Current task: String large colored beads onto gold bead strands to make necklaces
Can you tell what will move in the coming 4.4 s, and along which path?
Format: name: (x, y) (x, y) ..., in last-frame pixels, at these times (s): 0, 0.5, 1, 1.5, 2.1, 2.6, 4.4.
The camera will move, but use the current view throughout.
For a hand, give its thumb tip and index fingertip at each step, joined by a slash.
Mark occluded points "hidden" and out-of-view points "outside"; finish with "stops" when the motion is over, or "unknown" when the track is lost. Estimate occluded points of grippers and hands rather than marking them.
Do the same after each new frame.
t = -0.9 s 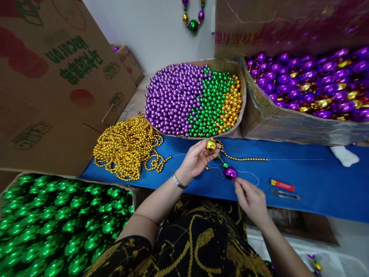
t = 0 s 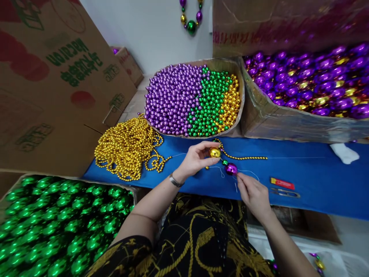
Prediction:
long needle with white thread: (226, 164) (226, 166) (226, 165) (226, 164) (228, 157) (219, 160) (264, 158)
large gold bead: (215, 153) (217, 155) (217, 155) (219, 154) (226, 152) (215, 154) hidden
left hand: (219, 160)/(218, 145) (222, 165)/(219, 147) (222, 165)/(219, 150) (224, 164)/(223, 149) (192, 133)/(192, 133) (206, 140)/(208, 139) (232, 179)/(232, 171)
right hand: (239, 180)/(235, 176) (238, 181)/(234, 176) (237, 180)/(233, 176) (233, 178)/(230, 174) (233, 175)/(230, 174) (231, 176)/(227, 176) (267, 158)/(258, 156)

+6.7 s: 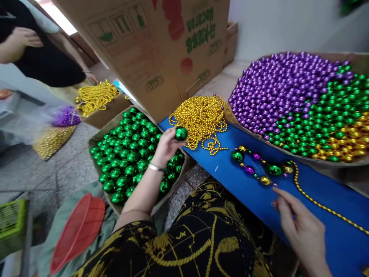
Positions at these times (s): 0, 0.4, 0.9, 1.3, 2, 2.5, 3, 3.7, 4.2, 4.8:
long needle with white thread: (266, 185) (242, 173) (248, 172) (248, 176) (261, 189) (265, 191) (262, 190) (258, 189) (255, 190) (307, 199)
jumbo green bead: (181, 134) (219, 149) (223, 152) (228, 159) (252, 174) (257, 176) (255, 175) (250, 178) (250, 180) (305, 195)
left hand: (174, 131)/(177, 130) (213, 142)/(223, 142) (218, 147)/(226, 145) (229, 160)/(234, 151) (255, 183)/(259, 167) (260, 189)/(266, 169) (259, 186)/(264, 167) (254, 191)/(260, 169) (255, 194)/(258, 169) (293, 160)/(296, 151)
right hand: (278, 202)/(272, 191) (258, 195)/(253, 185) (264, 194)/(261, 186) (263, 197)/(259, 187) (272, 203)/(265, 196) (273, 203)/(267, 196) (271, 202)/(264, 196) (266, 202)/(260, 195) (261, 196)/(255, 191) (313, 213)/(303, 215)

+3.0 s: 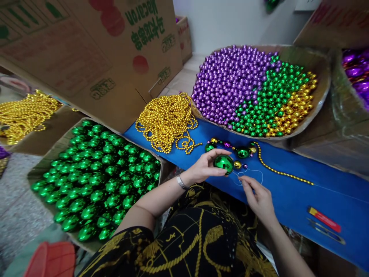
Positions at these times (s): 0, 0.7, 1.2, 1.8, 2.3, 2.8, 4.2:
long needle with white thread: (235, 174) (231, 175) (229, 176) (267, 173) (306, 165) (304, 162) (270, 177)
jumbo green bead: (224, 164) (220, 166) (220, 167) (259, 167) (295, 177) (290, 175) (266, 183)
left hand: (228, 174)/(231, 155) (224, 180)/(227, 158) (225, 183)/(226, 158) (250, 143)/(251, 135) (278, 128)/(279, 131) (282, 128)/(285, 128) (284, 175)/(280, 172)
right hand: (243, 183)/(238, 179) (239, 184)/(233, 179) (234, 181)/(229, 177) (272, 183)/(267, 186) (309, 195)/(305, 196) (310, 195)/(303, 194) (277, 193)/(273, 191)

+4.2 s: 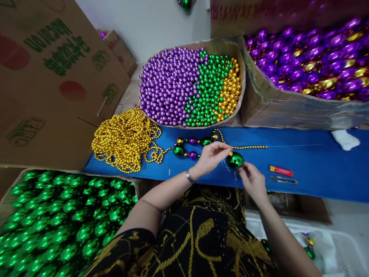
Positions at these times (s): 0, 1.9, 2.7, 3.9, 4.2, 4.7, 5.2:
long needle with white thread: (232, 155) (317, 140) (277, 144) (226, 153) stops
jumbo green bead: (235, 161) (196, 160) stops
small gold bead: (231, 153) (205, 160) stops
large purple bead: hidden hidden hidden (208, 130) (206, 134) (207, 136) (211, 143)
left hand: (231, 152)/(231, 150) (209, 143)/(206, 142) (291, 65)/(293, 59) (206, 124)/(210, 123) (204, 129)/(207, 128) (205, 131)/(208, 129) (214, 143)/(212, 135)
right hand: (240, 168)/(238, 166) (305, 149)/(296, 148) (277, 163)/(270, 158) (237, 168)/(232, 164) (235, 169)/(230, 165) stops

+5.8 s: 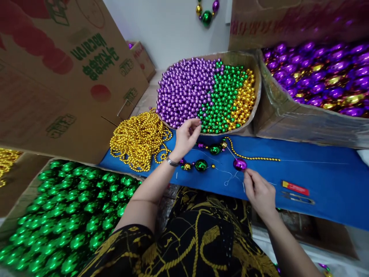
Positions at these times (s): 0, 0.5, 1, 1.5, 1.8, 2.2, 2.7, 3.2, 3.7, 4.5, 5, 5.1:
long needle with white thread: (232, 155) (234, 156) (234, 156) (235, 153) (236, 153) (249, 148) (266, 150) (265, 152) (278, 146) (243, 149) (243, 153) (243, 152)
large purple bead: (240, 164) (240, 164) (240, 165) (242, 163) (243, 163) (256, 163) (273, 164) (274, 166) (283, 162) (254, 162) (250, 160) (250, 160)
small green bead: hidden hidden hidden (224, 135) (226, 138) (253, 152) (273, 154) (273, 156) (282, 151) (248, 153) (244, 152) (244, 151)
large gold bead: hidden hidden hidden hidden hidden hidden hidden hidden (293, 97) (236, 132) (240, 141) (239, 141)
left hand: (201, 127)/(201, 123) (200, 121)/(202, 122) (211, 124)/(213, 128) (224, 133)/(228, 133) (226, 136)/(231, 133) (264, 131)/(272, 121) (312, 68)/(318, 72) (364, 98)/(368, 104) (290, 97)/(299, 89) (232, 127)/(238, 128) (242, 145)/(244, 135) (241, 145)/(243, 135)
right hand: (245, 175)/(243, 171) (246, 175)/(244, 170) (246, 175)/(244, 171) (248, 174)/(245, 169) (250, 174)/(246, 170) (261, 173)/(256, 169) (283, 174)/(276, 169) (284, 175)/(275, 170) (288, 174)/(282, 170) (260, 173)/(258, 170) (258, 172)/(255, 167) (257, 172)/(254, 166)

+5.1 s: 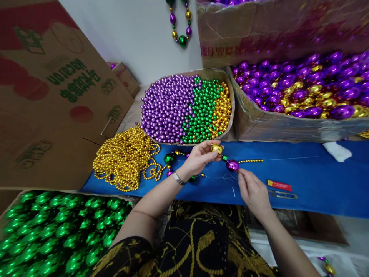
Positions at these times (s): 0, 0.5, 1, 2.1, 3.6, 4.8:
long needle with white thread: (225, 158) (222, 160) (223, 157) (218, 160) (236, 151) (204, 167)
large purple bead: (232, 165) (227, 166) (226, 167) (225, 169) stops
small green bead: (225, 158) (221, 159) (224, 161) (220, 162) (232, 174) hidden
large gold bead: (217, 150) (214, 152) (221, 153) (214, 155) (236, 178) hidden
left hand: (220, 153)/(221, 143) (218, 157)/(219, 146) (186, 135)/(190, 133) (205, 143)/(206, 141) (130, 163)/(124, 164) (177, 150)/(181, 147)
right hand: (240, 176)/(236, 170) (231, 174)/(230, 172) (229, 173)/(228, 174) (231, 176)/(230, 178) (238, 167)/(233, 163) (219, 183)/(214, 177)

